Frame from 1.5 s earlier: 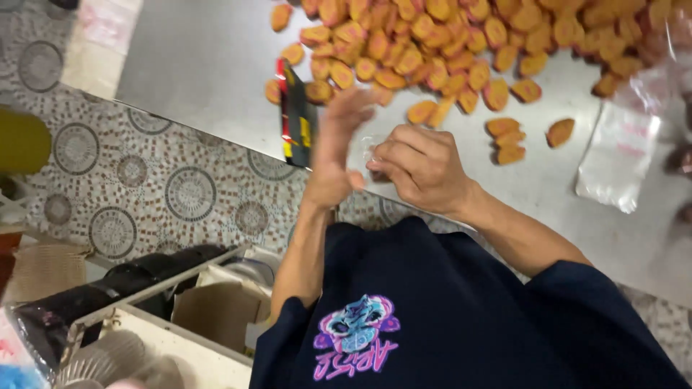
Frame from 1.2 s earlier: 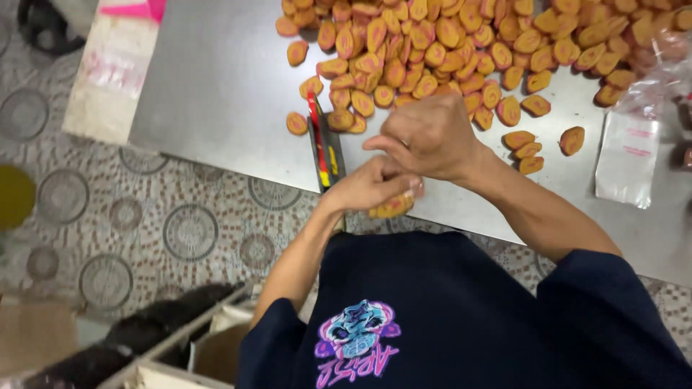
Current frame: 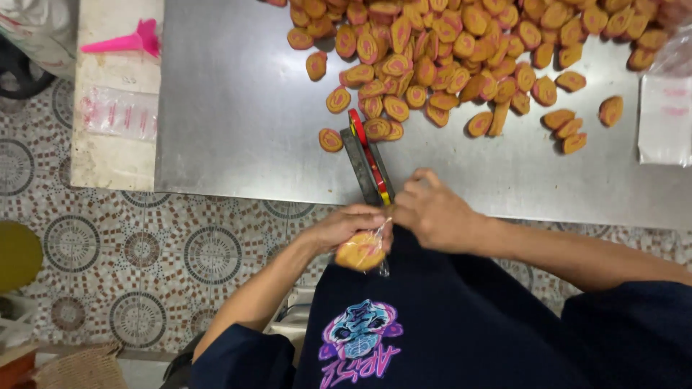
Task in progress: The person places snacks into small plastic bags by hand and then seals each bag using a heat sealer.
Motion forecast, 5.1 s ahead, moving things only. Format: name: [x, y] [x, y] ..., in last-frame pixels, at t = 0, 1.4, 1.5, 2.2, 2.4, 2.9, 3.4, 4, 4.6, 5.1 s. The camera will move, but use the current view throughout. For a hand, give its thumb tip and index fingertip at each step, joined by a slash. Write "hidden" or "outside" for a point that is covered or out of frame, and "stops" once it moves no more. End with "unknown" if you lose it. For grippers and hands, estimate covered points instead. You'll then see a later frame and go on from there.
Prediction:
clear bag of swirl biscuits: [362, 249] [628, 219] [691, 210] hidden hidden hidden hidden hidden hidden hidden
small clear plastic bag: hidden hidden hidden [643, 96] [568, 103] [497, 171] [514, 169] [506, 167] [546, 152] [507, 165]
stack of three swirl biscuits: [566, 130] [566, 130] [566, 130] [566, 130] [566, 130] [566, 130] [566, 130] [562, 138] [575, 173] [524, 196]
left hand: [385, 220]/[388, 234] [592, 187]/[587, 184] [618, 170]/[614, 165] [630, 89]/[636, 93] [543, 115]/[545, 116] [487, 180]/[486, 182] [501, 181]/[505, 177] [497, 181]/[501, 175] [528, 162]/[534, 160] [530, 193]/[531, 193]
right hand: [394, 222]/[394, 221] [643, 227]/[629, 226] outside/[668, 219] [682, 113]/[665, 111] [606, 121]/[607, 124] [500, 183]/[513, 189] [519, 192]/[520, 183] [569, 150]/[563, 123] [566, 189]/[559, 166] [527, 193]/[508, 181]

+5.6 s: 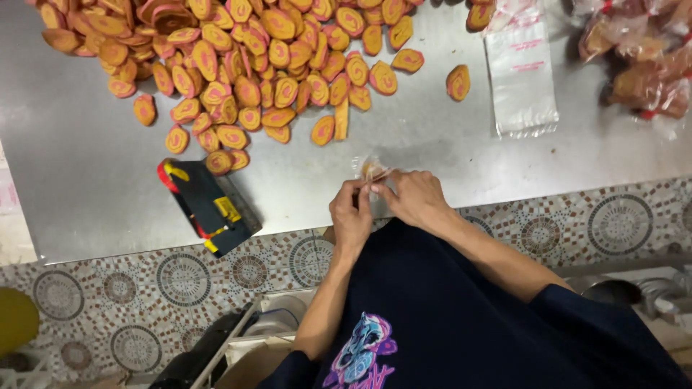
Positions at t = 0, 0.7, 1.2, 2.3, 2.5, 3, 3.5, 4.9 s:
small clear plastic bag: [372, 173] [345, 203] [325, 187] [251, 248] [225, 256] [154, 292] outside [170, 335]
stack of three swirl biscuits: [373, 172] [339, 199] [323, 182] hidden hidden hidden hidden hidden
handful of swirl biscuits: hidden [368, 38] [350, 77] [260, 239] [229, 260] hidden hidden hidden
left hand: [361, 185]/[363, 185] [326, 218]/[328, 219] [303, 198]/[303, 198] [228, 235]/[232, 237] [207, 262]/[211, 263] [137, 277]/[134, 278] outside [193, 308]/[196, 312]
right hand: [376, 187]/[390, 182] [376, 44]/[377, 41] [343, 90]/[350, 68] [253, 233]/[254, 236] [240, 257]/[254, 246] [154, 287]/[172, 285] outside [183, 316]/[157, 307]

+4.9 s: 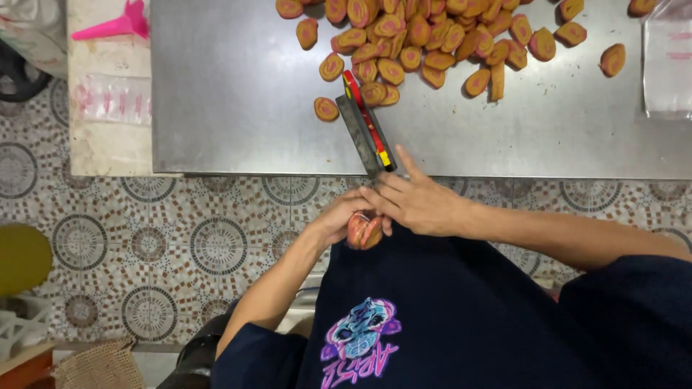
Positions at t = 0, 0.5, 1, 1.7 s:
small clear plastic bag: [364, 229] [397, 221] [422, 215] outside
left hand: [385, 208]/[389, 212] [382, 156]/[375, 157] [436, 192]/[429, 203] [661, 100]/[654, 98]
right hand: [391, 207]/[367, 193] [390, 148]/[403, 159] [477, 184]/[460, 164] outside

